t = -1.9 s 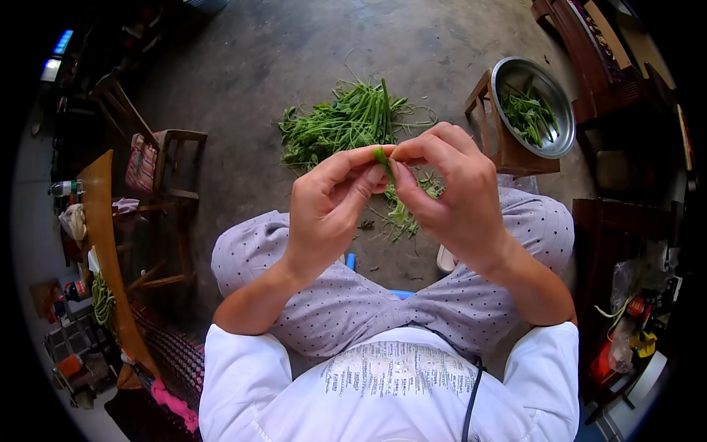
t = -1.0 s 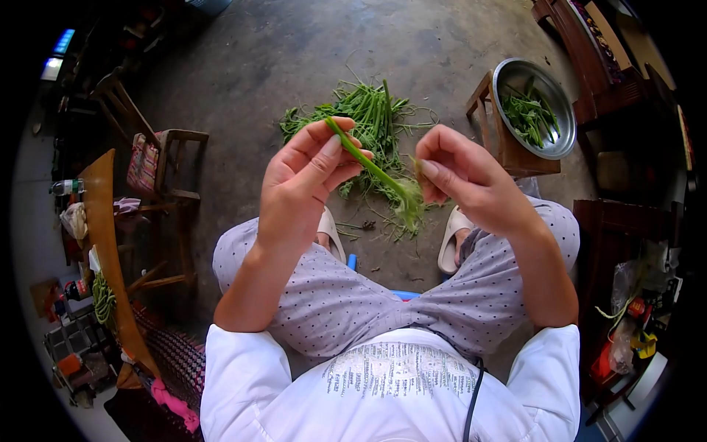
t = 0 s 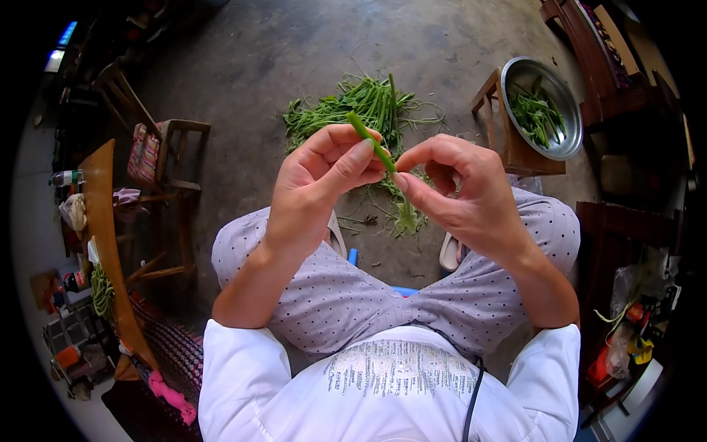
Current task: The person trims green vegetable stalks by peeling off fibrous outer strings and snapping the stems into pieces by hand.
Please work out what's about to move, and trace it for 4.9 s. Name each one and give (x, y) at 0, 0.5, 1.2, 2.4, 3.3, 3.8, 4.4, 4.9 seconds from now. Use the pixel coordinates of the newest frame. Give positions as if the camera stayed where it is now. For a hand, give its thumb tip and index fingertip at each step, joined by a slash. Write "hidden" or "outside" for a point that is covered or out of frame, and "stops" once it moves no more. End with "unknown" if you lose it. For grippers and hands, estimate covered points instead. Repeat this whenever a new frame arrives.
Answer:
green leafy vegetable stalk: (384, 159) (387, 167) (387, 168) (393, 168) (397, 166) stops
left hand: (355, 145)/(369, 129) (368, 156)/(380, 142) (366, 153)/(377, 139) (363, 140)/(377, 132) (381, 158)/(386, 144) stops
right hand: (403, 181)/(407, 170) (411, 169)/(412, 156) (405, 173)/(407, 160) (410, 187)/(403, 186) (413, 171)/(413, 164) (416, 171)/(415, 160) stops

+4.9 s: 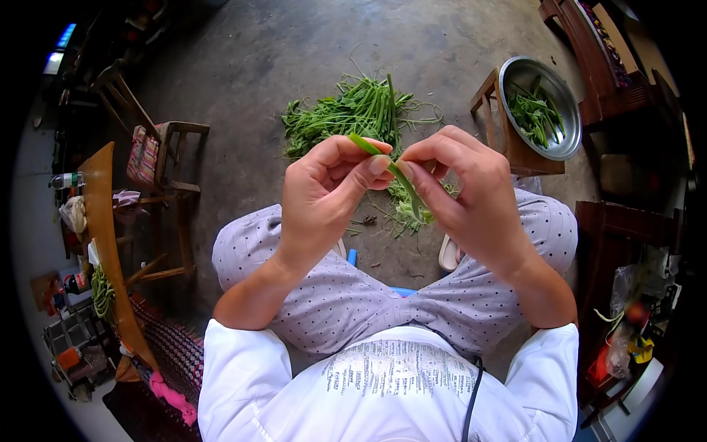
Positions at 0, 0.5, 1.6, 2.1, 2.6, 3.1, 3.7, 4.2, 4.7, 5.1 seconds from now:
green leafy vegetable stalk: (394, 169) (393, 166) (395, 177) (376, 177) (342, 191) (328, 191) (364, 191) (379, 186) (386, 189) (386, 182)
left hand: (380, 160)/(384, 151) (381, 162)/(383, 150) (372, 156)/(381, 152) (354, 156)/(361, 149) (318, 167)/(327, 161) (302, 169)/(315, 159) (332, 165)/(348, 155) (369, 176)/(380, 168) (375, 180)/(388, 166) (371, 169)/(382, 158)
right hand: (412, 169)/(413, 162) (409, 170)/(410, 160) (408, 167)/(408, 160) (476, 122)/(463, 103) (463, 168)/(448, 140) (451, 191)/(433, 158) (406, 230)/(394, 207) (411, 193)/(398, 194) (409, 204)/(407, 191) (405, 206)/(403, 195)

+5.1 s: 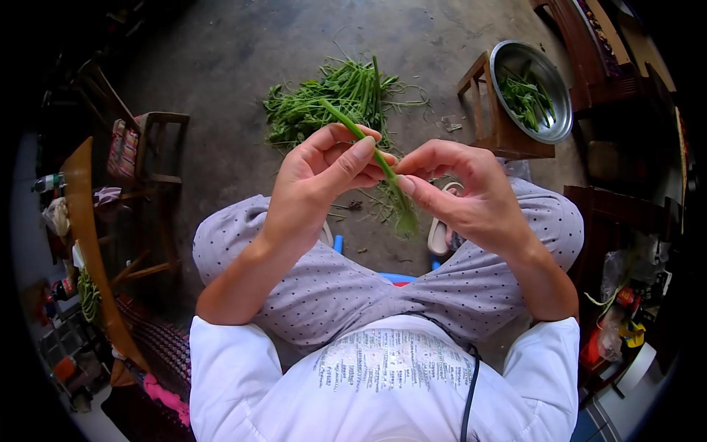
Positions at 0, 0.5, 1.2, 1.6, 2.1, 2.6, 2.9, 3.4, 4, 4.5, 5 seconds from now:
green leafy vegetable stalk: (380, 159) (381, 158) (379, 158) (380, 157) (378, 155) (379, 157) (374, 155) (373, 160) (375, 165) (370, 159) (367, 153)
right hand: (402, 185)/(399, 173) (404, 177)/(403, 167) (407, 175)/(408, 170) (406, 176)/(407, 171) (407, 171)/(413, 169) (428, 156)/(424, 155) (451, 140)/(449, 143) (407, 178)/(406, 163) (399, 176)/(397, 166) (395, 176)/(397, 169) (401, 175)/(405, 163)

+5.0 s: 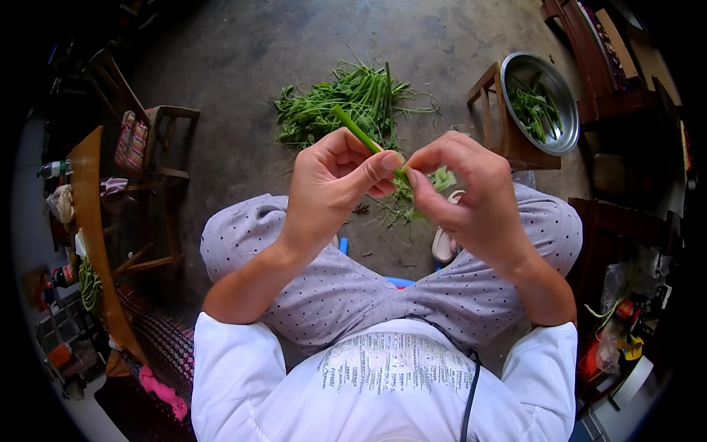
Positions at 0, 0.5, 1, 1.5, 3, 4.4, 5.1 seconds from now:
left hand: (390, 153)/(384, 154) (369, 140)/(372, 143) (381, 148)/(385, 151) (387, 149)/(383, 156) (391, 156)/(384, 162) (386, 154)/(391, 148) (383, 148)/(388, 145)
right hand: (416, 180)/(420, 169) (473, 142)/(448, 142) (413, 176)/(414, 166) (410, 175)/(415, 167) (410, 172)/(409, 162) (425, 179)/(430, 170) (417, 176)/(418, 169)

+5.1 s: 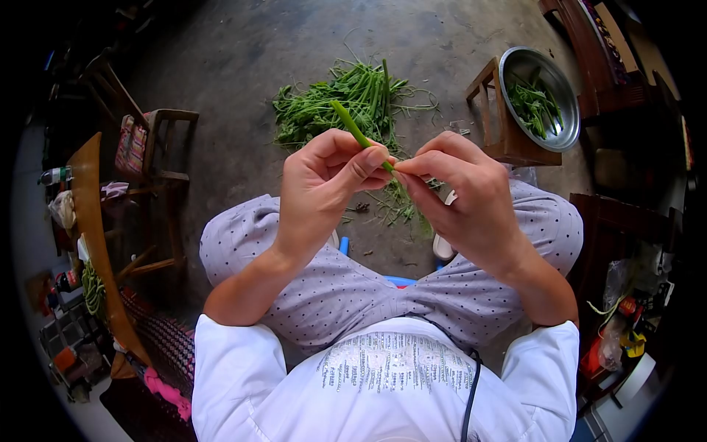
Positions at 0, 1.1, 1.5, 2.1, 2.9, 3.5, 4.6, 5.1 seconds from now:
green leafy vegetable stalk: (379, 158) (380, 156) (382, 158) (386, 162) (393, 173) (392, 175) (378, 148) (370, 146)
left hand: (374, 151)/(379, 148) (379, 149)/(377, 152) (373, 147)/(373, 148) (373, 149)/(378, 149) (380, 158)/(386, 157) (380, 167)/(391, 154) (382, 161)/(384, 140) (350, 137)/(353, 128)
right hand: (410, 179)/(411, 171) (409, 177)/(414, 166) (410, 163)/(410, 157) (416, 177)/(415, 166) (474, 111)/(457, 113) (408, 166)/(402, 162) (405, 150)/(397, 150) (435, 171)/(429, 158)

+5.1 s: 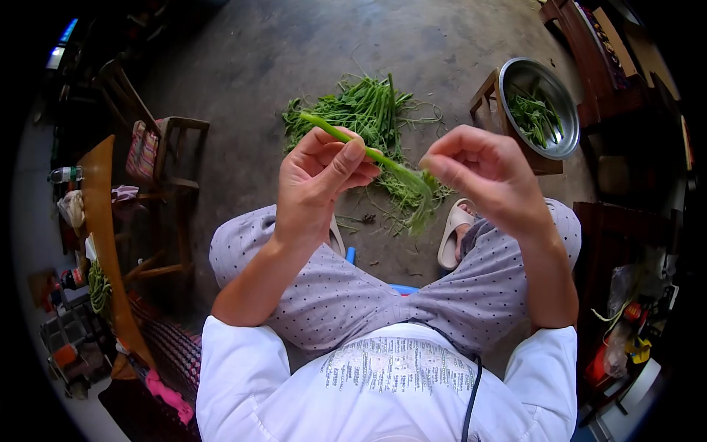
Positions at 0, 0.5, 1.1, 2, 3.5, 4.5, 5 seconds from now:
green leafy vegetable stalk: (371, 154) (380, 158) (358, 151) (396, 166) (377, 169) (400, 162) (394, 150)
left hand: (353, 144)/(356, 137) (363, 154)/(364, 140) (335, 143)/(338, 130) (374, 172)/(387, 153) (390, 164)/(389, 154) (392, 171)/(389, 153) (358, 131)/(359, 117)
right hand: (430, 175)/(425, 164) (412, 174)/(413, 160) (466, 141)/(460, 129) (412, 176)/(410, 165) (568, 100)/(545, 64) (406, 163)/(406, 169) (426, 162)/(432, 155)

